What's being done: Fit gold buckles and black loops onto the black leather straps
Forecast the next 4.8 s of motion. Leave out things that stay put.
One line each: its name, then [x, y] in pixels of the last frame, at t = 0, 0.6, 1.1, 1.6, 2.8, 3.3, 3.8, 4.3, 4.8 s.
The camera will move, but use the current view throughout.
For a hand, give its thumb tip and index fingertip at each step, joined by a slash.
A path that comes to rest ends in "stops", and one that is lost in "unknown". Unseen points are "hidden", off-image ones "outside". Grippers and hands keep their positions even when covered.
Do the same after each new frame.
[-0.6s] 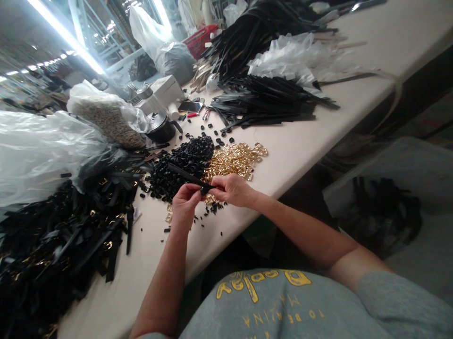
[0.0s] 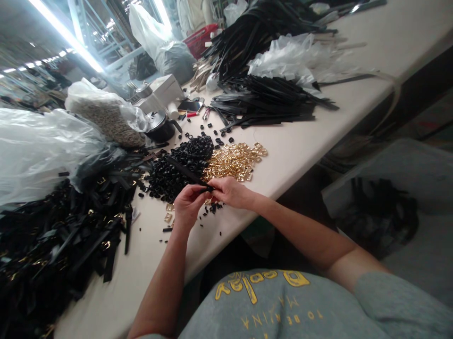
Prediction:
black leather strap with gold buckle: [190, 175] [187, 187] [183, 193] [183, 193] [189, 188] hidden hidden hidden hidden
black leather strap: hidden hidden hidden hidden hidden hidden hidden [233, 126] [220, 121]
left hand: [208, 194]/[204, 189] [208, 200]/[204, 189] [208, 201]/[203, 191] [207, 196]/[205, 187] [190, 188]/[195, 184] unknown
right hand: [213, 193]/[212, 197] [209, 197]/[212, 200] [210, 199]/[211, 203] [213, 194]/[213, 198] [206, 194]/[206, 186] [212, 181]/[212, 180] [243, 146]/[241, 146] [244, 125]/[242, 121] [233, 120]/[233, 122]

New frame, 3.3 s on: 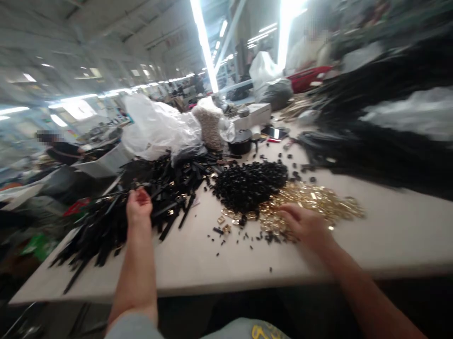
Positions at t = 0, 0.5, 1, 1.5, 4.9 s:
black leather strap: hidden hidden [319, 166] [307, 156] [303, 218]
right hand: [281, 211]/[278, 210] [332, 193]/[327, 191] [336, 170]/[334, 165] [326, 161]/[323, 163] unknown

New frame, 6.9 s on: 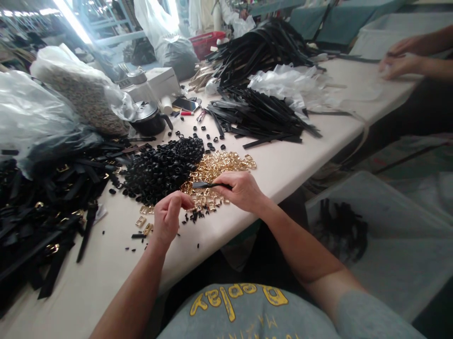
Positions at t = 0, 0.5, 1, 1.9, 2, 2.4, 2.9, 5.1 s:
black leather strap: [216, 186] [210, 194] [209, 197] [217, 192] [212, 195] [213, 196] [207, 194] [213, 200]
left hand: [177, 195]/[189, 207] [189, 192]/[192, 199] [195, 192]/[197, 201] [153, 197]/[152, 202] [164, 211]/[165, 213] [165, 208]/[168, 209] [167, 190]/[164, 194] unknown
right hand: [213, 187]/[213, 189] [202, 200]/[199, 191] [199, 199]/[198, 194] [209, 192]/[215, 195] [206, 195]/[212, 198] [202, 196]/[207, 198] [192, 196]/[199, 196] [189, 212]/[196, 202]

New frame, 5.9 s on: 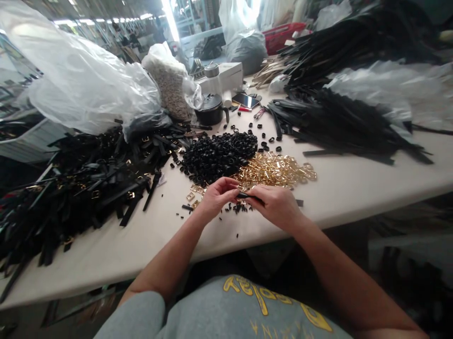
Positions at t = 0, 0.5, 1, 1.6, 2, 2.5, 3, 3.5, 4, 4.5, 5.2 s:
black leather strap: [255, 198] [269, 189] [271, 188] [271, 189] [269, 189] [267, 189] [269, 190] [270, 189] [268, 191] [260, 194] [260, 190]
gold buckle: hidden hidden hidden hidden hidden hidden hidden hidden [227, 185] [238, 183] [242, 181]
left hand: [239, 189]/[236, 185] [194, 184]/[192, 183] [226, 198]/[226, 197] [231, 193]/[233, 193] [229, 193]/[232, 189] [230, 191]/[232, 190] [224, 192]/[230, 190] [221, 195]/[228, 192] [228, 185]/[226, 184] [236, 174]/[234, 174] [241, 179]/[239, 178]
right hand: [247, 197]/[249, 198] [260, 185]/[261, 189] [261, 185]/[263, 188] [260, 185]/[263, 187] [257, 187]/[261, 188] [256, 187]/[260, 189] [257, 187]/[261, 188] [259, 186]/[262, 186] [257, 188]/[260, 189] [248, 193]/[252, 193] [250, 187]/[252, 188]

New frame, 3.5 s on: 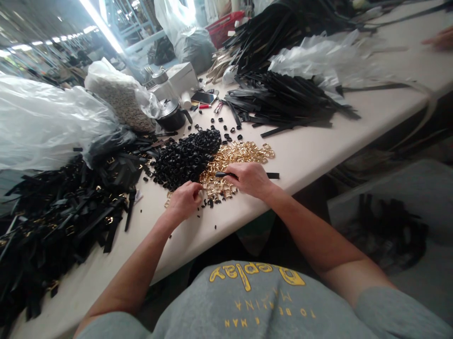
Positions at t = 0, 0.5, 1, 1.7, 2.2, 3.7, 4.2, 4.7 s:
black leather strap: [236, 176] [233, 179] [226, 184] [225, 180] [225, 179] [217, 182] [214, 183] [210, 184]
gold buckle: hidden [196, 184] [205, 179] [207, 176] [205, 176] hidden hidden hidden
left hand: [196, 194]/[202, 190] [196, 184]/[196, 183] [199, 171]/[200, 172] [205, 175]/[205, 174] [204, 176]/[203, 175] unknown
right hand: [225, 177]/[229, 176] [222, 179]/[226, 179] [214, 186]/[220, 184] [216, 180]/[219, 180] [220, 181]/[221, 181] [211, 190]/[216, 186] unknown

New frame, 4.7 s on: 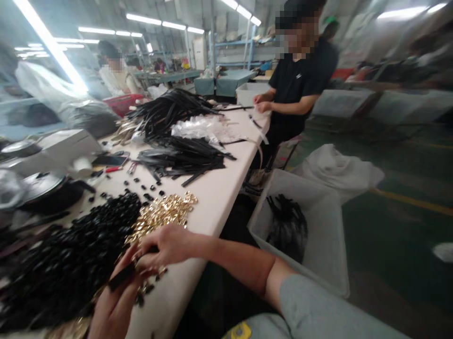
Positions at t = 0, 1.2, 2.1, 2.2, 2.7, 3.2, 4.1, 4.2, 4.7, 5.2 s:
black leather strap: [127, 271] [143, 266] [121, 236] [114, 233] [103, 248] [92, 268] [102, 256] [101, 255] [111, 242] [112, 242]
gold buckle: hidden [140, 270] [132, 260] [133, 255] hidden hidden hidden hidden hidden hidden
right hand: [141, 268]/[146, 261] [144, 260]/[154, 260] [121, 273]/[117, 265] [124, 265]/[118, 264] [130, 263]/[133, 264] [135, 269]/[144, 274] [132, 268]/[145, 270] [132, 268]/[145, 271] [135, 257]/[144, 263] [136, 253]/[144, 260]

